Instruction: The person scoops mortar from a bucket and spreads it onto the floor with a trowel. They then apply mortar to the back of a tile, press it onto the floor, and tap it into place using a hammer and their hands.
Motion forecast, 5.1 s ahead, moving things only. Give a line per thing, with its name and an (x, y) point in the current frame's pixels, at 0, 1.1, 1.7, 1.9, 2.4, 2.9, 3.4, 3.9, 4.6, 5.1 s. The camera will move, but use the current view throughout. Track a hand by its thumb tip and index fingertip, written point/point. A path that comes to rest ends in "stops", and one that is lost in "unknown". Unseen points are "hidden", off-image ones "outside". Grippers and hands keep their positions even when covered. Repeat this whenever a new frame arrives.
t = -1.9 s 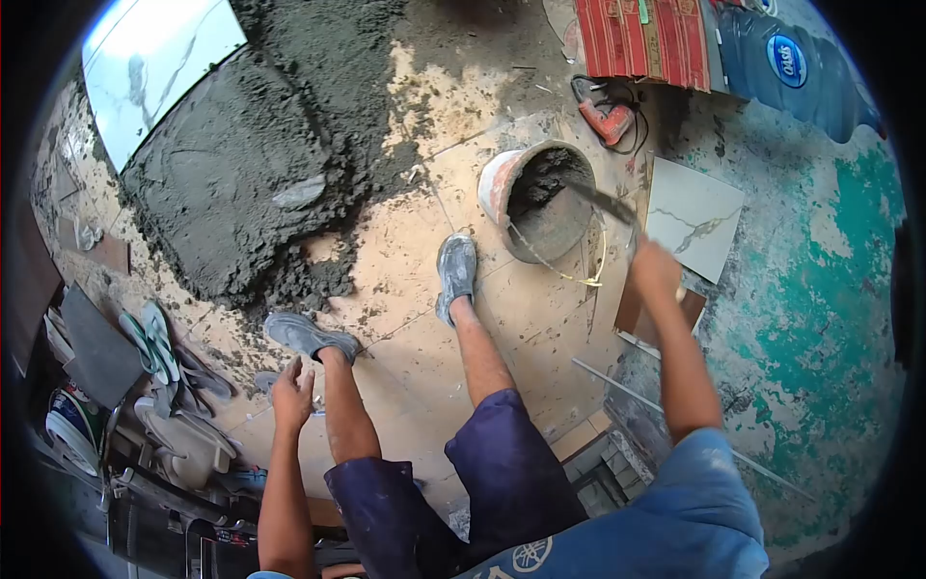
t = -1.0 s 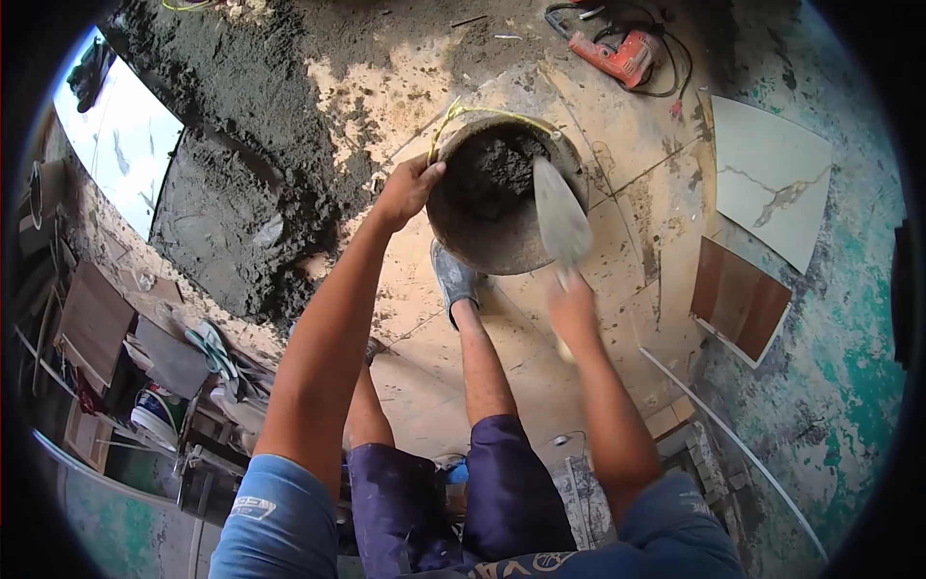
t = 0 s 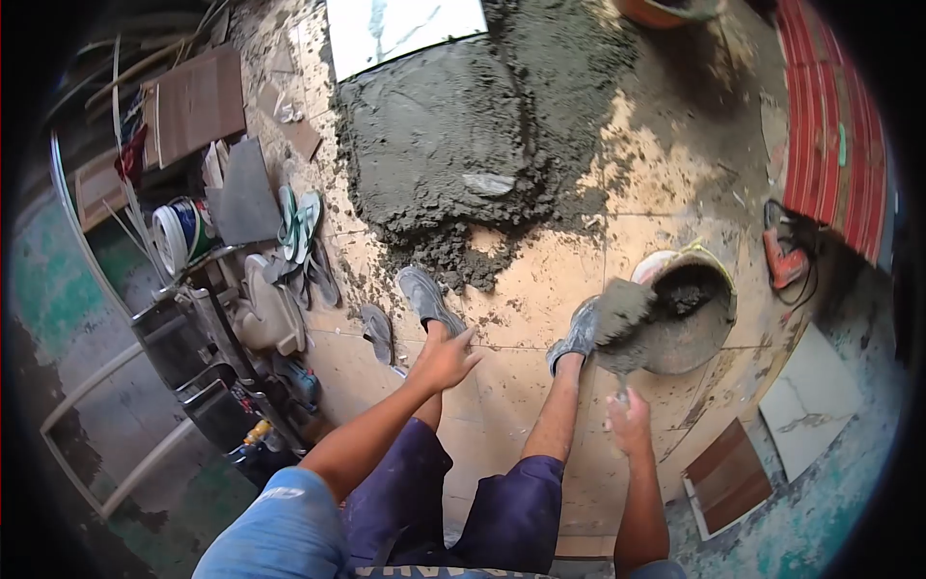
steel trowel with wooden handle: (622, 342) (437, 85) (430, 145) (472, 135) (419, 168) (422, 150) (434, 178) (401, 218) (349, 177) (339, 102)
left hand: (480, 357)/(472, 325) (391, 416)/(377, 389) (434, 426)/(418, 399) stops
right hand: (610, 396)/(614, 404) (455, 80)/(479, 75) (439, 158)/(464, 167) (477, 148)/(504, 152) (420, 171)/(429, 190) (424, 157)/(449, 169) (446, 192)/(469, 207) (411, 236)/(439, 240) (360, 213)/(381, 203) (348, 102)/(369, 92)

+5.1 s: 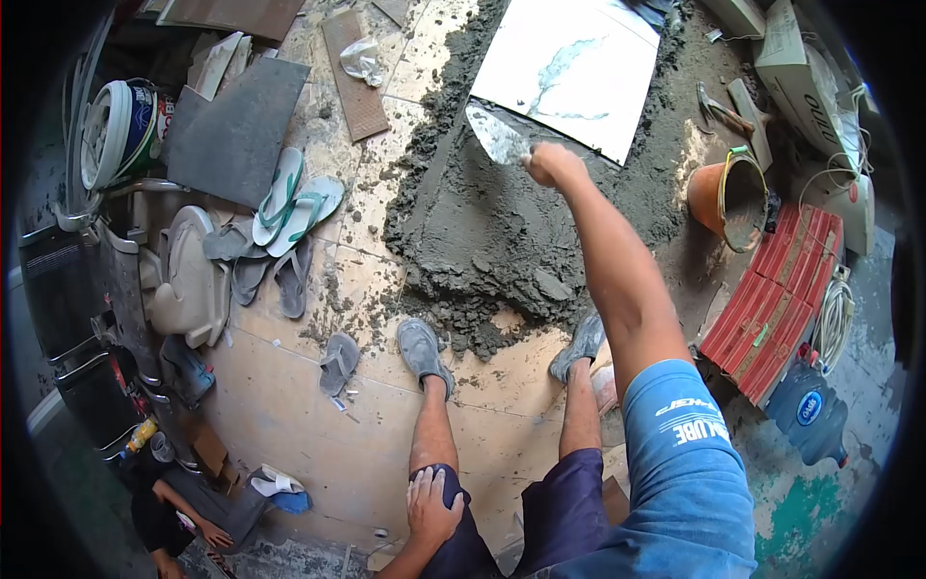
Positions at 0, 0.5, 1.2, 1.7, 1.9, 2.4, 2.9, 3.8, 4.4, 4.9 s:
steel trowel with wooden handle: (502, 140) (532, 135) (646, 198) (608, 192) (594, 190) (536, 163) (509, 285) (451, 288) (541, 287) (539, 318)
left hand: (460, 497)/(439, 473) (477, 493)/(458, 470) (489, 486)/(469, 465) (492, 485)/(471, 464) (490, 485)/(468, 464) (486, 487)/(468, 465) (483, 488)/(464, 465) stops
right hand: (524, 158)/(538, 160) (556, 146)/(566, 147) (672, 216)/(674, 217) (637, 211)/(637, 210) (626, 200)/(626, 198) (568, 169)/(574, 169) (540, 295)/(545, 294) (466, 318)/(477, 322) (514, 308)/(522, 318) (510, 324)/(515, 338)

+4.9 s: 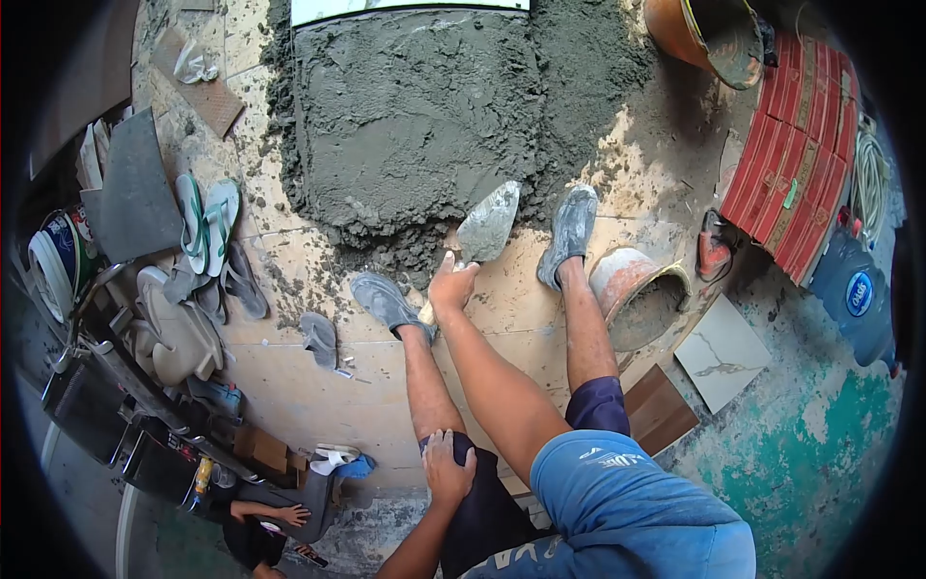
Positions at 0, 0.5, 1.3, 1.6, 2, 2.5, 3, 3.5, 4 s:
steel trowel with wooden handle: (486, 232) (491, 158) (519, 126) (467, 73) (398, 144) (389, 197) (409, 232) (410, 229) (497, 235)
left hand: (470, 452)/(445, 432) (471, 451)/(448, 431) (474, 451)/(449, 430) (474, 452)/(448, 431) (470, 453)/(446, 433) (465, 454)/(442, 434) (451, 460)/(424, 439) (399, 476)/(377, 450) (403, 478)/(385, 455)
right hand: (450, 252)/(465, 264) (473, 200)/(490, 205) (502, 158)/(519, 166) (463, 107)/(474, 119) (398, 180)/(418, 176) (393, 222)/(410, 211) (411, 273)/(428, 256) (378, 294)/(394, 288) (451, 332)/(472, 325)

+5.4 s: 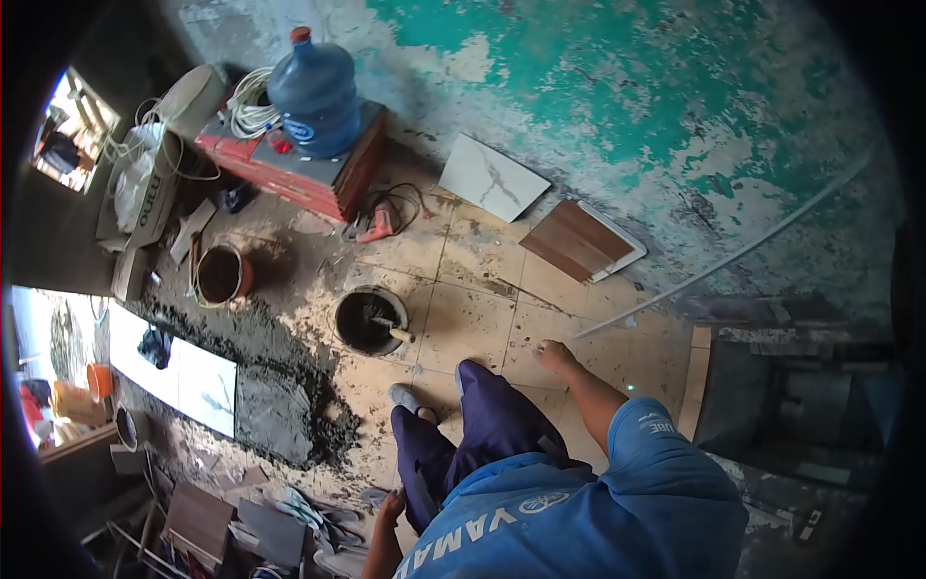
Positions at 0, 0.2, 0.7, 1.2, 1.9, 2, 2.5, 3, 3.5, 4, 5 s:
white marble-pattern tile with brown back: (576, 240) (576, 240) (576, 240) (567, 243) (563, 248) (565, 258) (543, 278) (446, 348) (389, 431) (343, 506) (377, 439)
left hand: (402, 483)/(396, 492) (400, 431)/(399, 434) (496, 413)/(484, 424) (507, 394)/(482, 383) (508, 391)/(486, 387) (506, 391)/(485, 388) (513, 422)/(498, 433) (374, 414)/(402, 377) (463, 531)/(436, 499) outside (396, 471)/(385, 457)
right hand: (531, 353)/(539, 349) (558, 355)/(563, 351) (599, 233)/(603, 227) (568, 213)/(571, 201) (563, 223)/(566, 217) (568, 238)/(569, 234) (568, 252)/(567, 255) (561, 331)/(542, 330) (502, 316)/(484, 304) (418, 282)/(393, 240) (449, 469)/(406, 456)

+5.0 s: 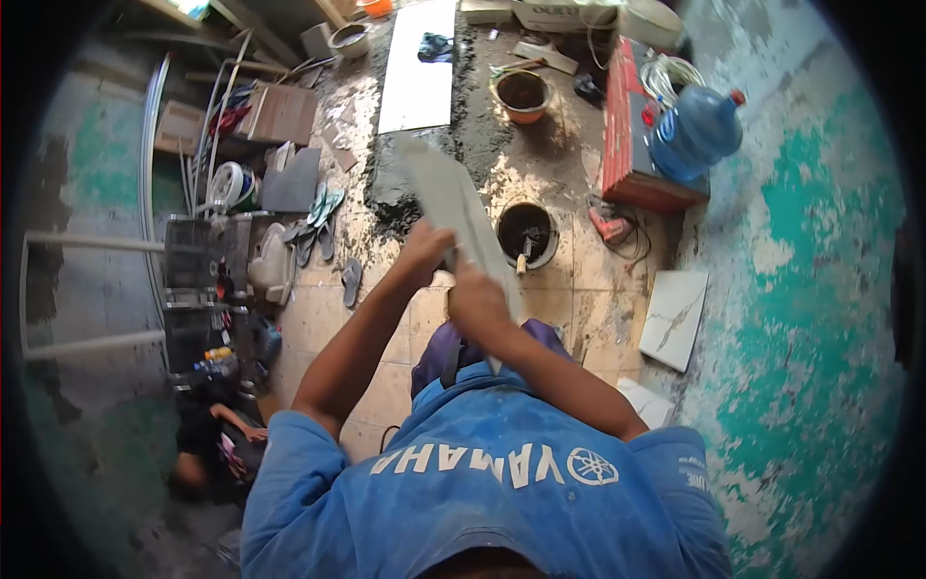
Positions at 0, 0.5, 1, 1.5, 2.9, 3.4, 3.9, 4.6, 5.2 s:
steel trowel with wooden handle: (524, 252) (524, 252) (524, 252) (526, 247) (581, 239) (603, 236) (556, 244) (486, 121) (459, 94)
white marble-pattern tile with brown back: (460, 232) (514, 252) (420, 313) (394, 274) (516, 244) stops
orange bucket with yellow and green handle: (521, 96) (521, 96) (521, 96) (521, 96) (521, 96) (521, 96) (524, 94) (448, 92) (425, 113)
left hand: (453, 237)/(460, 229) (417, 228)/(433, 240) (361, 310)/(363, 302) (376, 274)/(357, 278) (483, 240)/(470, 238) (476, 154)/(464, 157) (506, 92)/(507, 97) (421, 86)/(421, 83) (326, 104)/(337, 81)
right hand: (459, 285)/(463, 248) (594, 273)/(587, 252) (497, 288)/(490, 302) (519, 253)/(525, 257) (565, 245)/(569, 254) (586, 249)/(592, 253) (530, 250)/(533, 255) (478, 139)/(492, 136) (437, 121)/(452, 106)

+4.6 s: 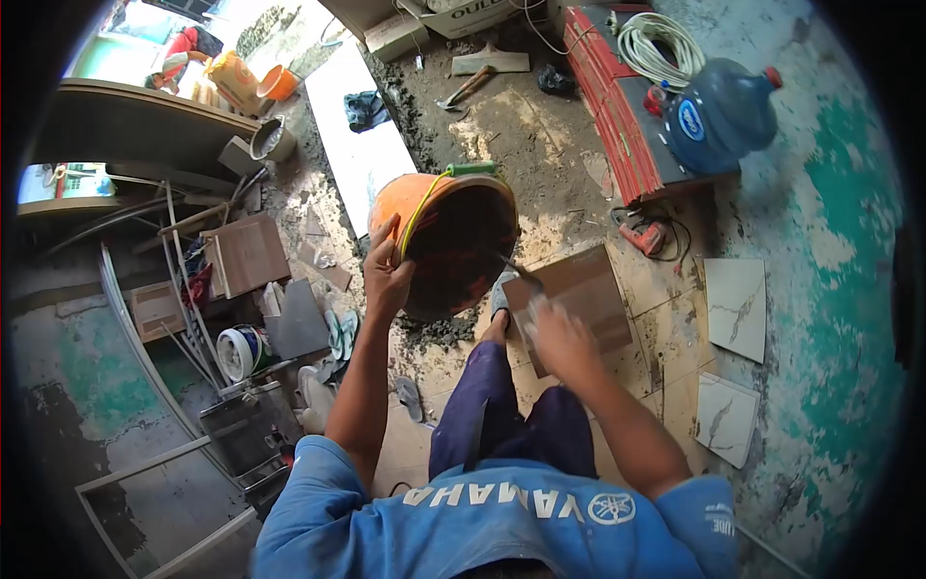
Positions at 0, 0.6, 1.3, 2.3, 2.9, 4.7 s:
steel trowel with wooden handle: (521, 275) (579, 560) outside outside outside outside
orange bucket with yellow and green handle: (444, 243) (506, 457) (339, 565) outside outside outside
left hand: (407, 263)/(405, 260) (382, 562)/(373, 549) outside outside outside outside
right hand: (531, 326)/(543, 307) (566, 566)/(583, 557) outside outside outside outside

